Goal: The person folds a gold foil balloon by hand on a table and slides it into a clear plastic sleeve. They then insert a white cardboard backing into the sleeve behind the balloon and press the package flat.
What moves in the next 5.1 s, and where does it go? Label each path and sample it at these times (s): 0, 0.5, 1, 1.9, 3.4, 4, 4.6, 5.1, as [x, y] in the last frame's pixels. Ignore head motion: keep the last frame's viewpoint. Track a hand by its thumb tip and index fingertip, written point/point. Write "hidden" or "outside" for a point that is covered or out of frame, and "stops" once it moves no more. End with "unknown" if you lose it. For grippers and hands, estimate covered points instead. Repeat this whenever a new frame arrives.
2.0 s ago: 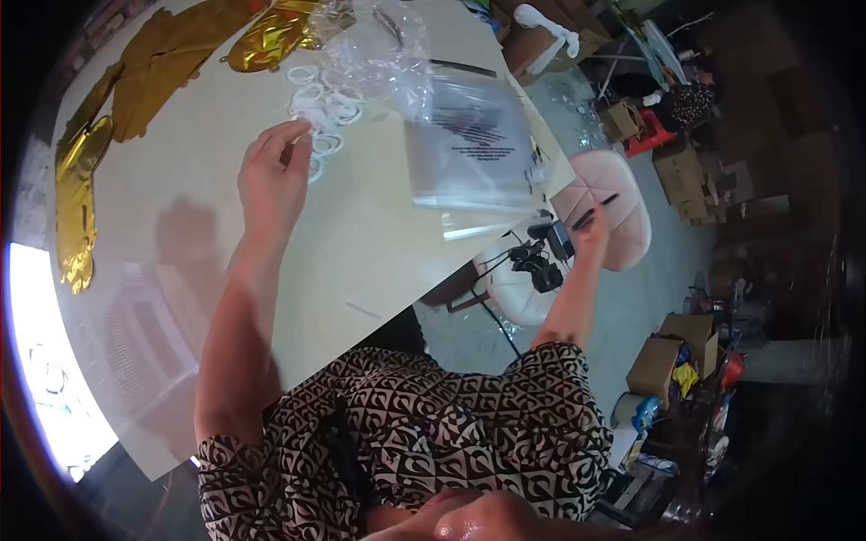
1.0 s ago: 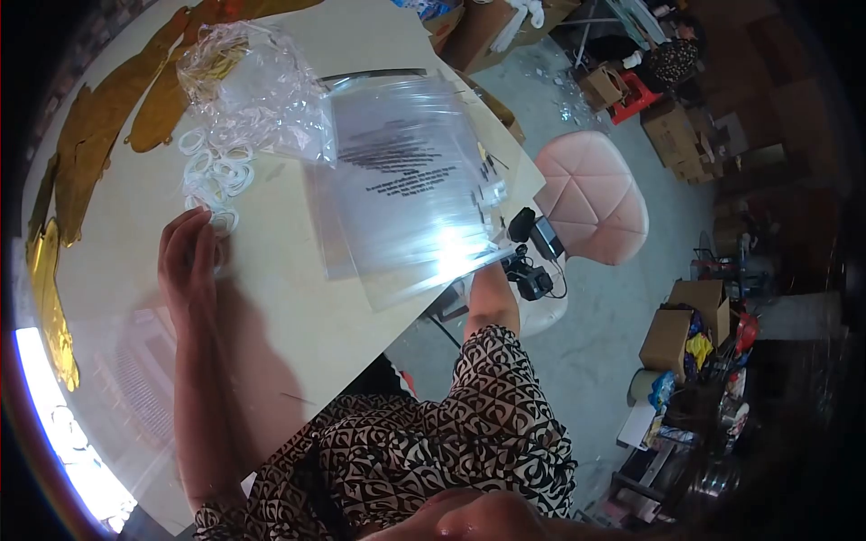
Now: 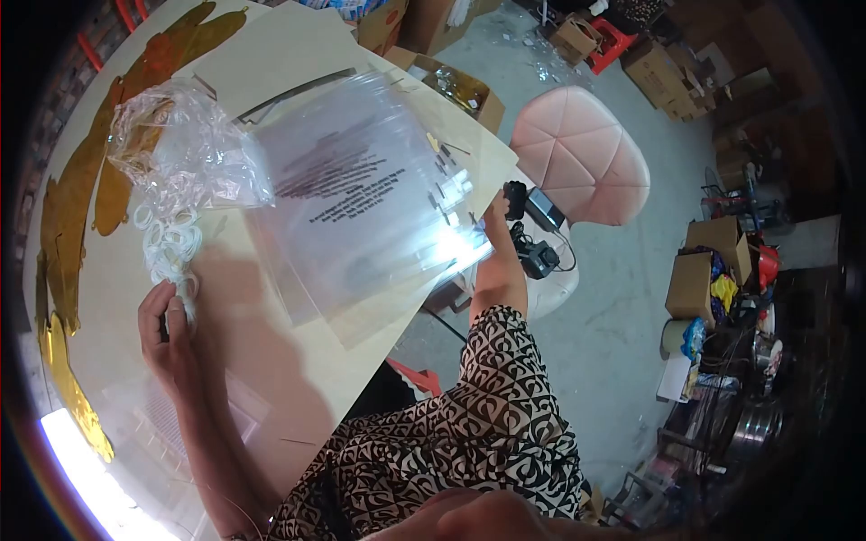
left hand: [171, 305]/[170, 288] [171, 305]/[170, 288] [172, 305]/[172, 288] [173, 305]/[173, 288] [172, 306]/[172, 287] [174, 303]/[173, 286] [179, 304]/[172, 296] [105, 323]/[108, 301]

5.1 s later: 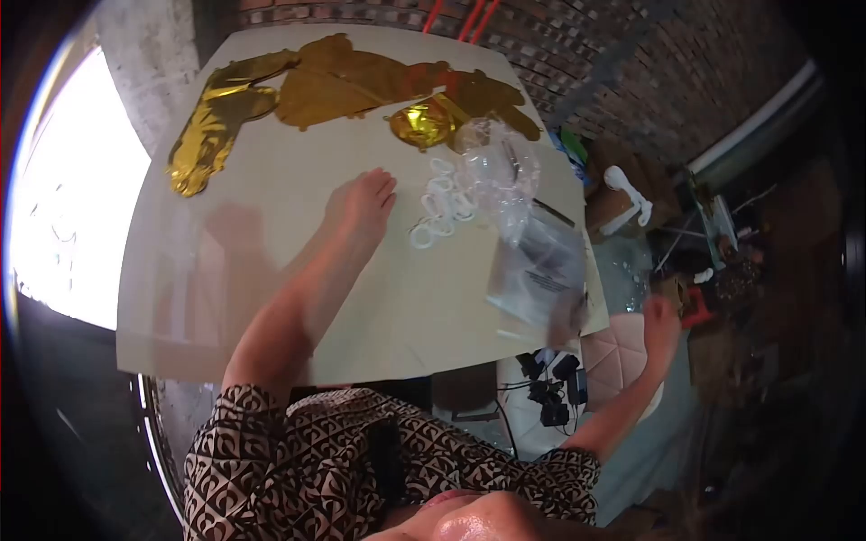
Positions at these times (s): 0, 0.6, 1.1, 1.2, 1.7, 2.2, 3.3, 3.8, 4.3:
gold foil letter A balloon: [345, 81] [345, 81] [354, 80] [348, 79] [349, 78] [351, 80] outside [584, 26] [476, 48]
left hand: [380, 168]/[385, 163] [242, 156]/[244, 151] [298, 123]/[302, 121] [297, 119]/[297, 117] [296, 117]/[295, 115] [289, 114]/[298, 97] [299, 121]/[305, 120] [298, 123]/[305, 119] [313, 117]/[301, 65]
right hand: [649, 303]/[653, 301] [293, 114]/[297, 99] [324, 119]/[327, 115] [326, 121]/[329, 116] [331, 111]/[338, 113] [343, 90]/[349, 93] outside outside outside

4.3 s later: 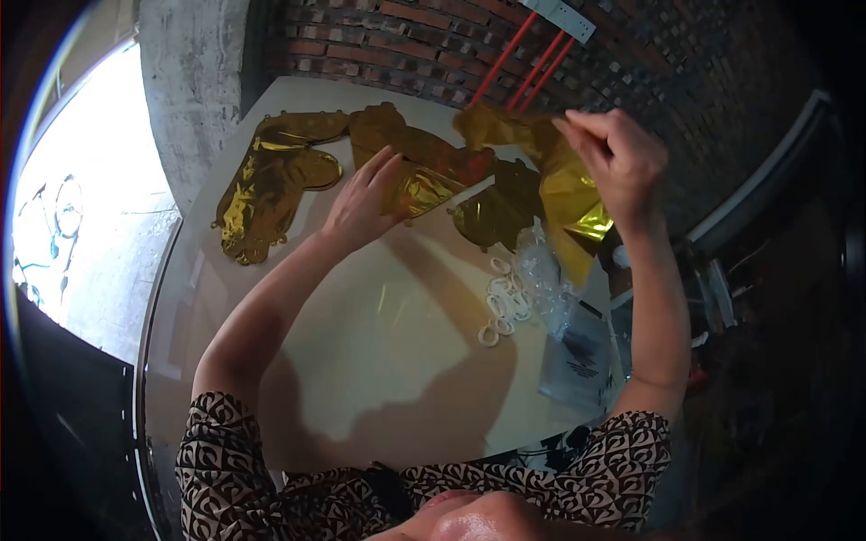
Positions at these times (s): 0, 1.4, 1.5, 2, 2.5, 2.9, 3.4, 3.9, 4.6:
gold foil letter A balloon: [568, 176] [379, 378] [369, 362] stops
gold foil letter F balloon: [271, 179] [271, 179] [271, 179] [264, 174] [260, 173] [261, 172] [267, 165] [277, 170] [394, 36]
left hand: [402, 211]/[398, 154] [241, 253]/[240, 230] [240, 254]/[241, 233] [235, 249]/[235, 237] [232, 243]/[233, 237] [229, 255]/[230, 255] [240, 205]/[233, 200] [249, 218]/[250, 216] [271, 216]/[262, 210]
right hand: [563, 126]/[570, 114] [326, 323]/[318, 292] [306, 327]/[299, 300] [251, 232]/[259, 217] [246, 224]/[264, 221] [268, 190]/[272, 187] [259, 191]/[261, 185] [269, 169]/[276, 160] outside

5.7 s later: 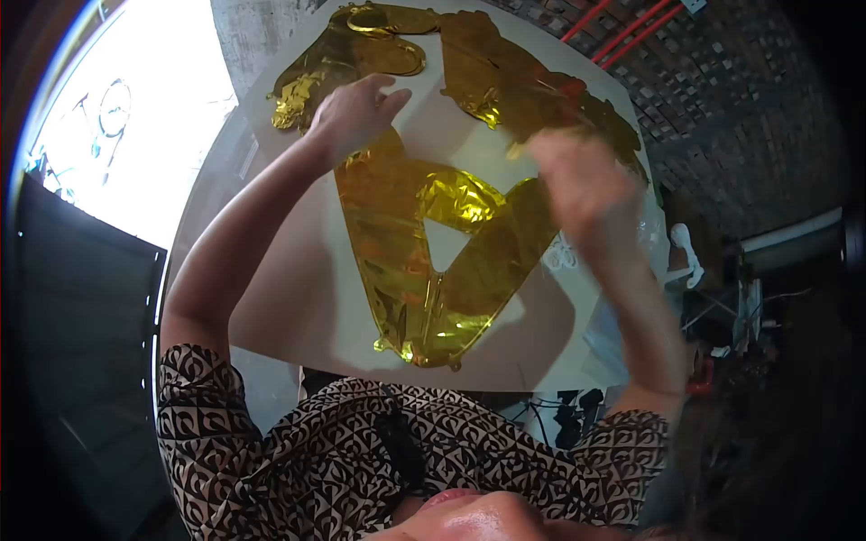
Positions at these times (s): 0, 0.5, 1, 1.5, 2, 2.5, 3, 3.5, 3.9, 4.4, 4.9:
gold foil letter F balloon: [568, 122] [441, 184] [435, 181] [437, 184] [431, 195] stops
long gold foil balloon: [609, 128] [609, 128] [609, 128] [609, 128] [609, 128] [609, 128] [609, 128] [621, 118] [643, 118] stops
left hand: [403, 95]/[384, 85] [401, 164]/[409, 144] [403, 172]/[405, 149] [401, 168]/[403, 144] [400, 164]/[401, 139] [403, 164]/[403, 140] [386, 142]/[390, 125] [527, 118]/[525, 111] [544, 123]/[546, 117] [557, 121]/[550, 117] [561, 122]/[558, 113]
right hand: [549, 168]/[538, 144] [432, 298]/[417, 276] [434, 222]/[438, 203] [462, 159]/[473, 130] [412, 294]/[417, 244] [407, 302]/[417, 249] [522, 162]/[530, 142] [555, 124]/[559, 128] [561, 115]/[564, 121] [590, 116]/[581, 113] [574, 117]/[576, 118]

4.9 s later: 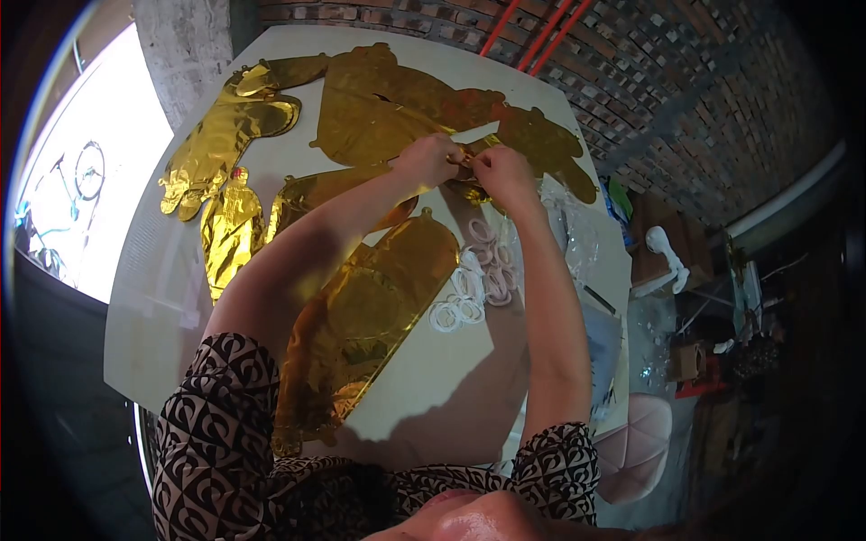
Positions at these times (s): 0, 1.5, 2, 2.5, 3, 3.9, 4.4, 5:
long gold foil balloon: [517, 156] [637, 134] [725, 234] [709, 336] [465, 394] [317, 277] [331, 297] [295, 304]
left hand: [461, 171]/[457, 161] [447, 198]/[467, 188] [444, 192]/[468, 183] [616, 254]/[590, 297] [509, 362]/[533, 339] [277, 322]/[256, 292] [272, 325]/[258, 287] [266, 322]/[250, 292]
right hand: [474, 163]/[480, 163] [725, 132]/[723, 133] [793, 164]/[797, 165] [796, 386]/[800, 374] [591, 390]/[619, 348] [347, 165]/[356, 153] [346, 185]/[352, 169] [310, 407]/[295, 381]

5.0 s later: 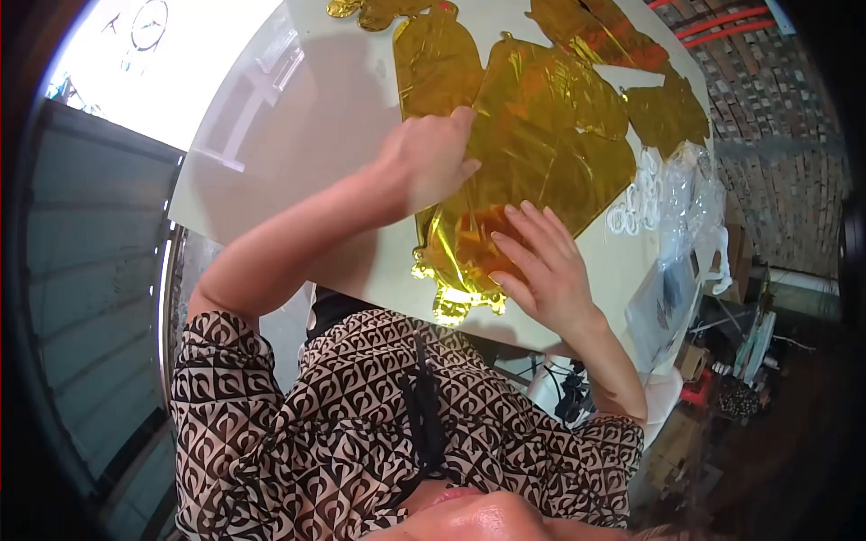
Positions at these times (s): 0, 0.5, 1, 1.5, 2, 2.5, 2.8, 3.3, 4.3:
gold foil letter A balloon: [436, 88] [436, 88] [436, 88] [443, 119] stops
left hand: [472, 164]/[453, 124] [472, 157]/[469, 137] [470, 171]/[478, 149] [431, 80]/[414, 60] [422, 71]/[417, 55] [420, 69]/[418, 46] [421, 70]/[422, 50] [420, 70]/[422, 52] [459, 57]/[464, 13]
right hand: [499, 273]/[500, 239] [499, 275]/[498, 245] [479, 290]/[477, 253] [449, 294]/[441, 248] [444, 287]/[440, 245] [441, 272]/[435, 242] [435, 263]/[430, 248] [425, 257]/[427, 243] [441, 246]/[438, 224]

